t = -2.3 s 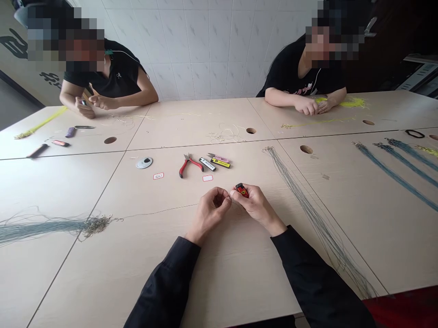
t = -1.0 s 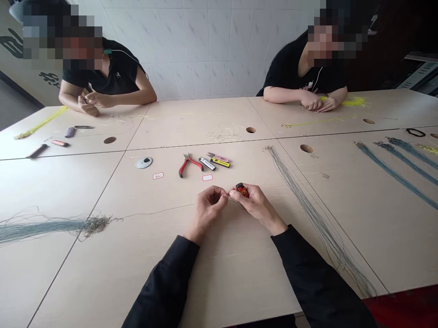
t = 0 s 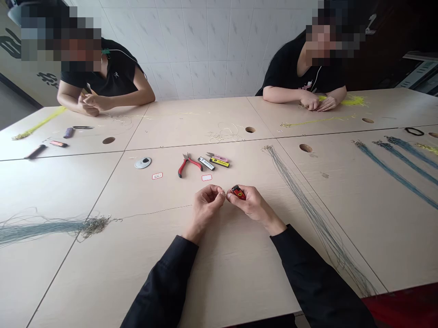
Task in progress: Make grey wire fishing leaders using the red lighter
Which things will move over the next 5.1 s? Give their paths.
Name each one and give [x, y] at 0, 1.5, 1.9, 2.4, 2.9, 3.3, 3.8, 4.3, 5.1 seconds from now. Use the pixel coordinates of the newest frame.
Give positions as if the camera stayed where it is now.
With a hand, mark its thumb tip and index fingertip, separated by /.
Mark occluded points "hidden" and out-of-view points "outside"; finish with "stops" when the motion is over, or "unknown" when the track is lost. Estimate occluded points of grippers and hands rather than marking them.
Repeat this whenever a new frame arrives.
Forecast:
right hand: [227, 195]/[233, 202] [231, 191]/[235, 199] [229, 192]/[232, 198] [230, 192]/[234, 199] [238, 182]/[236, 198] [234, 184]/[237, 200] [229, 192]/[235, 200] [229, 193]/[234, 200] [235, 184]/[241, 203]

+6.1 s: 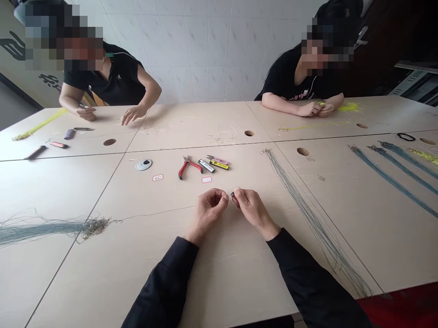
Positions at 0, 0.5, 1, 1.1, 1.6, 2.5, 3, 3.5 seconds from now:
red lighter: [235, 200] [236, 200] [233, 199] [232, 199] [235, 196] outside hidden hidden
grey wire leader: [175, 210] [174, 209] [174, 209] [174, 210] [170, 210] [260, 190] hidden hidden
left hand: [229, 195]/[227, 200] [227, 194]/[225, 199] [230, 194]/[228, 199] [230, 195]/[228, 200] [223, 192]/[221, 196] [195, 184]/[195, 186] [204, 185]/[205, 191] [216, 190]/[216, 197]
right hand: [234, 188]/[242, 205] [233, 186]/[242, 205] [232, 189]/[242, 205] [232, 191]/[242, 205] [225, 195]/[230, 206] outside unknown

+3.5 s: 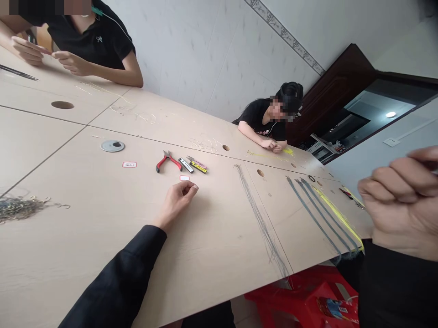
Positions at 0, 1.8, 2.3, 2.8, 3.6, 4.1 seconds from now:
red lighter: hidden [292, 247] [205, 229] [80, 203] [158, 178] [231, 183]
grey wire leader: hidden hidden hidden hidden [106, 196] [152, 198]
right hand: outside/[405, 156] [280, 247]/[274, 240] unknown

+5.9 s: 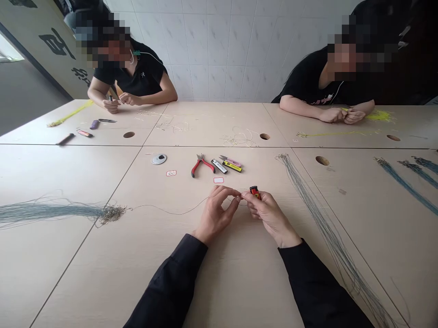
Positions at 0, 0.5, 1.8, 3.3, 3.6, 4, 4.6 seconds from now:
red lighter: [255, 193] [255, 193] [251, 197] [248, 200] [249, 198] [254, 195] [254, 194]
left hand: [239, 198]/[242, 197] [237, 197]/[236, 200] [240, 196]/[239, 200] [238, 196]/[236, 204] [238, 194]/[236, 202] [243, 200]/[243, 200] [233, 199]/[232, 205]
right hand: [243, 192]/[250, 202] [243, 193]/[241, 198] [241, 197]/[241, 201] [240, 203]/[247, 208] [240, 201]/[244, 206] [242, 195]/[243, 201] [244, 195]/[245, 199]

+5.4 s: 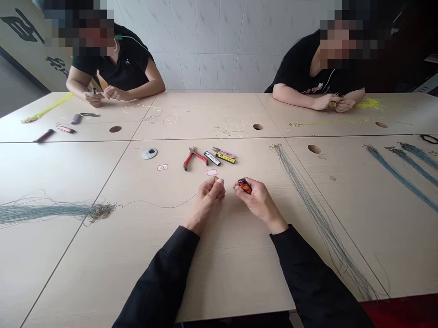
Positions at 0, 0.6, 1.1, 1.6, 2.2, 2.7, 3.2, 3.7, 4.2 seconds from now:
left hand: [224, 178]/[218, 193] [230, 191]/[222, 200] [230, 190]/[221, 198] [229, 190]/[222, 197] [233, 185]/[236, 185] [231, 183]/[230, 187] [231, 183]/[231, 187] [233, 185]/[234, 186] [226, 183]/[228, 179]

